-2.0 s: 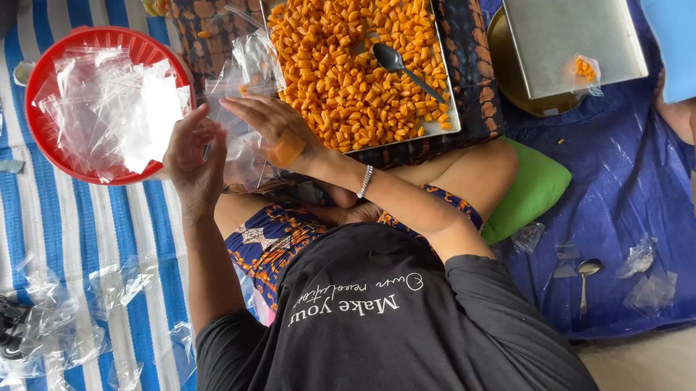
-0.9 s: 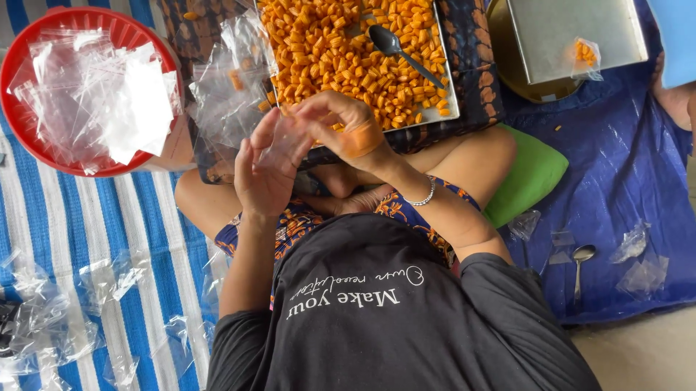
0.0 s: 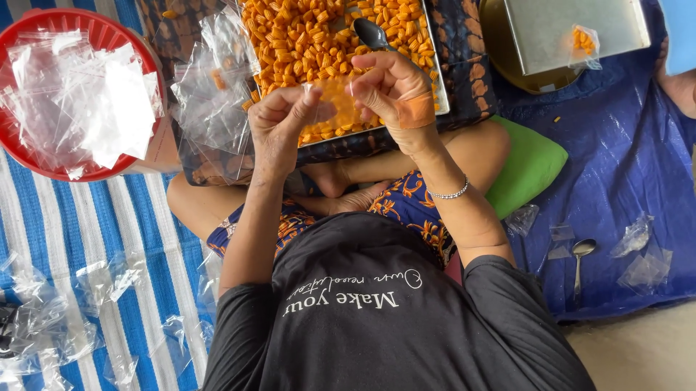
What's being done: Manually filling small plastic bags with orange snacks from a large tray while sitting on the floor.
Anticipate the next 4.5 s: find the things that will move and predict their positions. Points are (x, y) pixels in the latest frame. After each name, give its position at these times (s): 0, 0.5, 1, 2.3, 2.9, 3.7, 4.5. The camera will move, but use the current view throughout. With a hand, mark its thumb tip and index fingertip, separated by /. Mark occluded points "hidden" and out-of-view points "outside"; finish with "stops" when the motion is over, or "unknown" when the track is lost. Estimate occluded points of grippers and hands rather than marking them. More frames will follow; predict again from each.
small clear plastic bag: (335, 102) (338, 82) (341, 88) (245, 100) (226, 109) (238, 108) (290, 62)
black plastic spoon: (381, 42) (381, 42) (381, 42) (388, 45) (349, 100) (400, 44) (372, 44)
left hand: (314, 95)/(318, 105) (306, 71)/(330, 75) (331, 84)/(335, 64) (199, 82)/(201, 50) (178, 95)/(173, 66) (196, 92)/(194, 64) (254, 45)/(258, 27)
right hand: (354, 88)/(356, 67) (379, 67)/(386, 34) (357, 90)/(338, 79) (396, 53)/(402, 47) (369, 99)/(355, 96) (414, 44)/(406, 44) (387, 39)/(380, 34)

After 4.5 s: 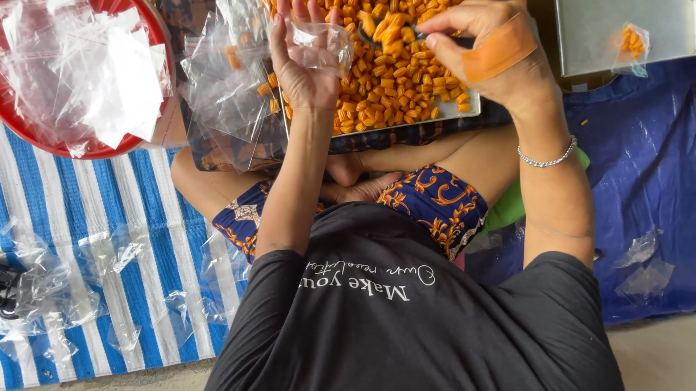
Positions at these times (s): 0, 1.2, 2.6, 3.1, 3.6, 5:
small clear plastic bag: (315, 46) (307, 38) (354, 44) (346, 28) (344, 29) (390, 29)
black plastic spoon: (411, 37) hidden (364, 30) (392, 25) (415, 20) hidden
left hand: (277, 24)/(282, 2) (265, 39)/(271, 9) (319, 48)/(337, 34) (306, 39)/(329, 27) (313, 38)/(335, 17) (389, 20)/(392, 13)
right hand: (430, 34)/(422, 28) (440, 4)/(455, 3) (385, 31)/(400, 48) unknown

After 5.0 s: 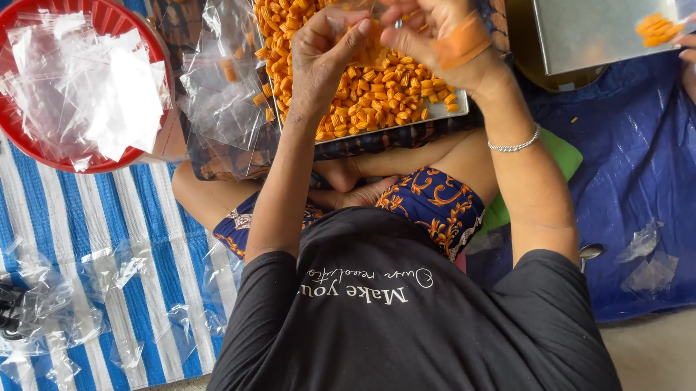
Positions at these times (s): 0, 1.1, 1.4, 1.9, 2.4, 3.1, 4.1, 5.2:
small clear plastic bag: (368, 38) (381, 40) (380, 44) (384, 52) (448, 30) (586, 52) stops
bunch of clear plastic bags: (223, 85) (223, 85) (223, 85) (223, 85) (223, 85) (223, 85) (220, 81) (208, 85)
left hand: (365, 29)/(368, 23) (371, 48)/(370, 36) (371, 51)/(374, 25) (373, 46)/(377, 33) (303, 39)/(312, 13) (223, 72)/(215, 50) (211, 69)/(184, 36) (192, 72)/(177, 62)
right hand: (383, 36)/(384, 14) (397, 19)/(396, 9) (389, 42)/(397, 33) (393, 31)/(390, 29) (484, 8)/(492, 4) (584, 64)/(606, 62) (234, 64)/(230, 44) (259, 59)/(249, 47)

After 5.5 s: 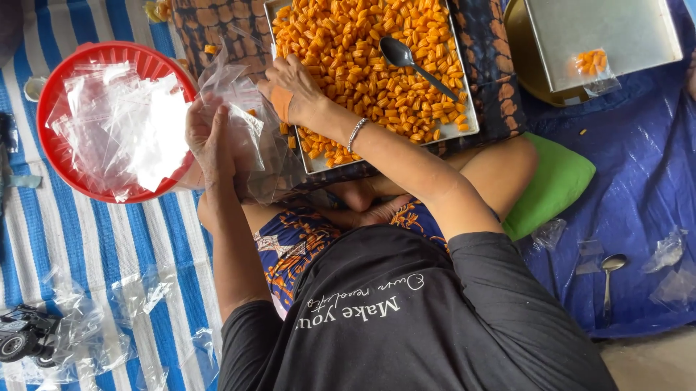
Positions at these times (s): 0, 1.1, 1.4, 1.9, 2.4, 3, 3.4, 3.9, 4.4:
bunch of clear plastic bags: (235, 117) (234, 132) (237, 131) (240, 131) (239, 132) (240, 121) stops
left hand: (221, 106)/(208, 98) (205, 116)/(203, 110) (205, 116)/(206, 110) (205, 115)/(205, 109) (214, 110)/(212, 102) stops
right hand: (279, 99)/(269, 91) (257, 129)/(249, 123) (320, 86)/(313, 86) (305, 106)/(289, 103) unknown

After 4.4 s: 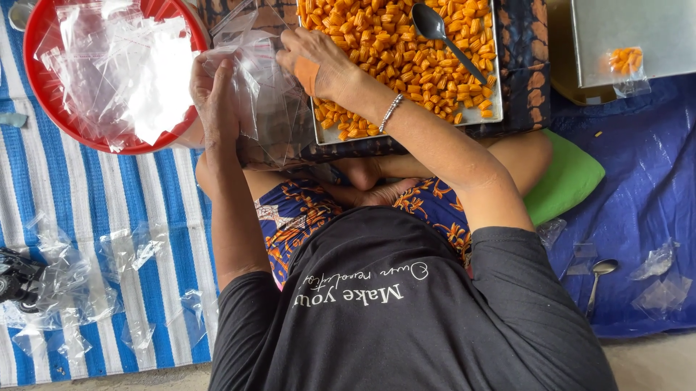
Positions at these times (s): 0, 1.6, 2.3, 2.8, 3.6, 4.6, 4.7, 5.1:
black plastic spoon: (444, 39) hidden (347, 63) (398, 49) (440, 30) (441, 52) stops
left hand: (228, 61)/(228, 54) (231, 59)/(207, 18) (214, 51)/(172, 29) (152, 61)/(113, 34) (93, 79)/(67, 25) (190, 86)/(168, 69) (186, 86)/(162, 66) (120, 176)/(80, 184)

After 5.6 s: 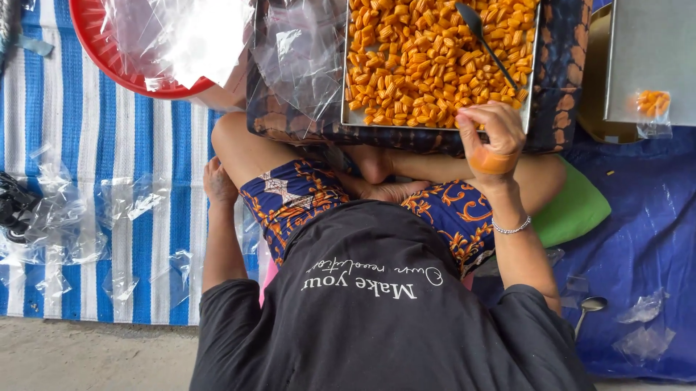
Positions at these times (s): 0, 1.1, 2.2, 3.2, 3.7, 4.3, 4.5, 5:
small clear zip bag: hidden (301, 110) (425, 86) (394, 113) (401, 129) (400, 130) (409, 124) (415, 110)
left hand: (235, 166)/(232, 155) (272, 106)/(272, 108) (312, 50)/(317, 35) (398, 95)/(401, 89) (405, 120)/(411, 112) (398, 109)/(404, 107) (412, 109)/(414, 105) (418, 94)/(429, 80)
right hand: (456, 113)/(459, 112) (389, 125)/(386, 89) (443, 90)/(441, 81) (399, 106)/(403, 89) (417, 105)/(412, 100) (419, 102)/(415, 96) (433, 96)/(428, 94) (451, 79)/(446, 74)

